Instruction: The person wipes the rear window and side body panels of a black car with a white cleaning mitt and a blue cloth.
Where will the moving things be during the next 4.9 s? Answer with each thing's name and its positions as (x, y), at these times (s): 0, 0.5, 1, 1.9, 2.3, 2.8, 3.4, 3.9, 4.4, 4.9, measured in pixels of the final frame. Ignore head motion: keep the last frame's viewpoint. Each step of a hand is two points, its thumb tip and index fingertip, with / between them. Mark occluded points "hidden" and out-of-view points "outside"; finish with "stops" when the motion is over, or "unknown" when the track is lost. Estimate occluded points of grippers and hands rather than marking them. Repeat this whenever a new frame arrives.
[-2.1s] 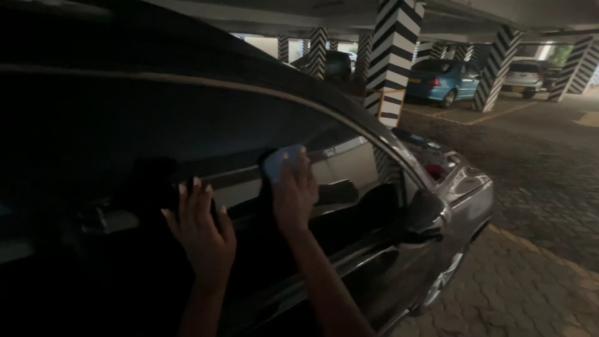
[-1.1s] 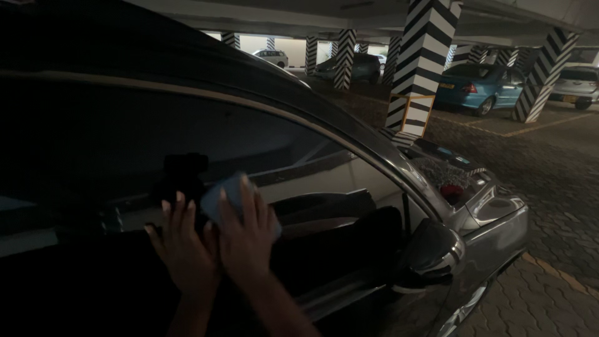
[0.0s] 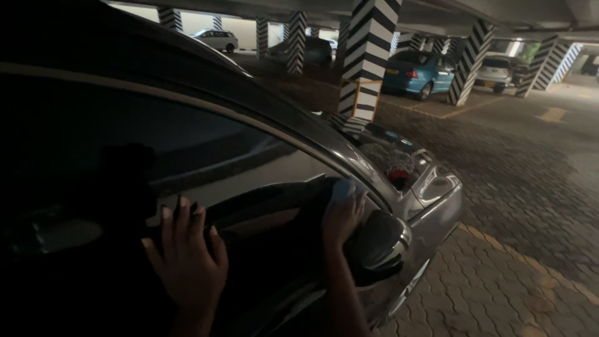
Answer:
blue cloth: (346, 195) (263, 254) (146, 181) outside outside (113, 23) (280, 108) (351, 171) (351, 169) (308, 150)
left hand: (212, 229)/(197, 212) (226, 225)/(200, 209) (106, 226)/(59, 205) outside outside outside (207, 169)/(194, 142) (305, 206)/(301, 189) (310, 205)/(308, 186) (312, 209)/(311, 188)
right hand: (341, 199)/(354, 186) (258, 265)/(267, 245) (148, 202)/(138, 174) outside outside (95, 13)/(103, 5) (279, 112)/(284, 100) (350, 178)/(355, 174) (348, 175)/(354, 168) (304, 162)/(313, 141)

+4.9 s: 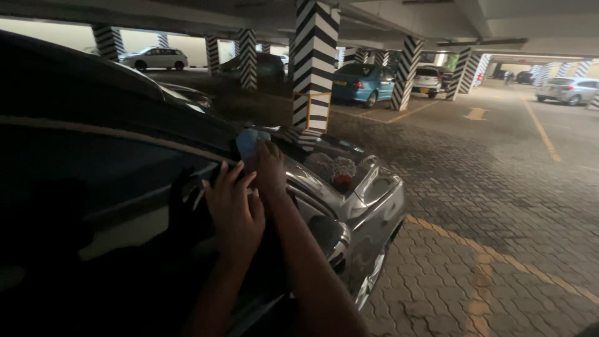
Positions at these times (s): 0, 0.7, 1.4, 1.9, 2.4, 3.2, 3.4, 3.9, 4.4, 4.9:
blue cloth: (254, 146) (300, 196) (319, 197) (313, 225) (294, 239) (263, 242) (238, 278) (274, 273) (312, 240) (250, 250)
left hand: (253, 189)/(251, 172) (284, 189)/(281, 174) (300, 188)/(295, 179) (281, 205)/(275, 198) (243, 239)/(248, 237) (210, 242)/(225, 239) (178, 267)/(198, 260) (227, 251)/(235, 249) (232, 251)/(237, 244) (206, 256)/(236, 251)
right hand: (250, 156)/(258, 138) (299, 203)/(302, 196) (317, 200)/(324, 190) (317, 240)/(310, 216) (289, 254)/(282, 238) (250, 251)/(247, 235) (217, 305)/(213, 286) (279, 292)/(272, 271) (307, 248)/(319, 233) (249, 269)/(244, 254)

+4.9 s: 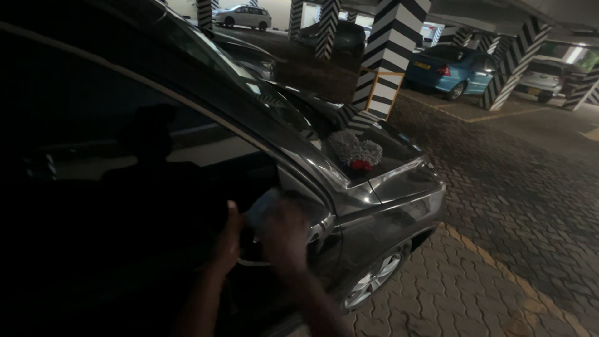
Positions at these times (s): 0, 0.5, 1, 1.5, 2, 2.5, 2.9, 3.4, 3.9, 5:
blue cloth: (273, 212) (323, 239) (298, 224) (305, 259) (281, 265) (318, 267) (332, 208) (295, 164) (354, 185) (356, 205)
left hand: (232, 204)/(261, 209) (245, 205)/(262, 204) (246, 210)/(264, 208) (250, 209)/(261, 204) (247, 208)/(256, 204) (265, 206)/(262, 199) (309, 201)/(300, 190) (300, 184)/(290, 182) (321, 190)/(308, 177) (334, 184)/(323, 171)
right hand: (268, 229)/(267, 213) (313, 248)/(329, 238) (297, 235)/(304, 220) (287, 259)/(307, 246) (292, 264)/(306, 271) (320, 269)/(327, 254) (330, 216)/(341, 200) (290, 181)/(296, 161) (353, 195)/(355, 183) (353, 221)/(356, 209)

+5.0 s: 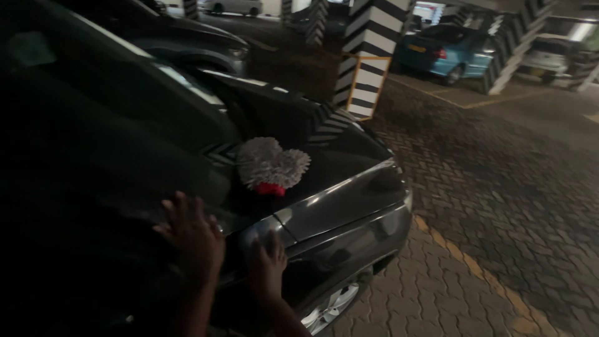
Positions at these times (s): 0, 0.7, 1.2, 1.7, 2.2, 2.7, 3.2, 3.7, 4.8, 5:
blue cloth: (262, 235) (294, 225) (341, 208) (249, 245) (317, 210) (247, 235) (329, 220) (214, 291) (206, 311) (205, 282)
left hand: (212, 216)/(198, 199) (278, 237)/(270, 218) (264, 242)/(251, 222) (222, 228)/(213, 222) (203, 243)/(190, 233) (233, 229)/(226, 212) (225, 291)/(215, 270) (208, 309)/(190, 285) (191, 326)/(163, 304) outside/(137, 321)
right hand: (256, 256)/(261, 240) (285, 244)/(289, 229) (333, 218)/(340, 206) (250, 265)/(247, 249) (310, 220)/(316, 206) (242, 261)/(241, 237) (318, 235)/(329, 214) (213, 320)/(209, 292) outside/(200, 317) (199, 310)/(200, 283)

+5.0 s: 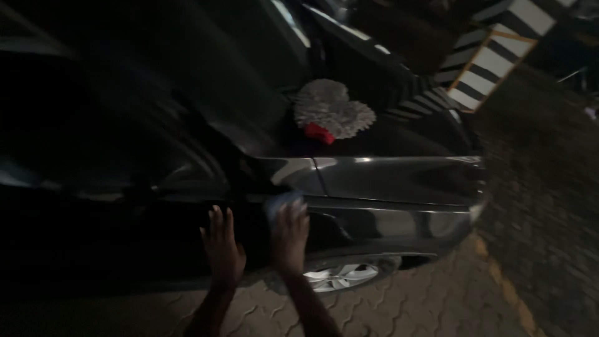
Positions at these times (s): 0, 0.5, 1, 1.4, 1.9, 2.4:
blue cloth: (285, 210) (257, 239) (237, 168) (314, 184) (384, 205) (389, 207)
left hand: (233, 237)/(229, 210) (220, 251)/(210, 223) (245, 231)/(228, 207) (279, 220)/(271, 192) (338, 219)/(337, 198) (337, 224)/(326, 202)
right hand: (272, 229)/(282, 208) (256, 263)/(240, 247) (235, 196)/(232, 168) (305, 207)/(313, 181) (375, 216)/(388, 200) (383, 214)/(395, 203)

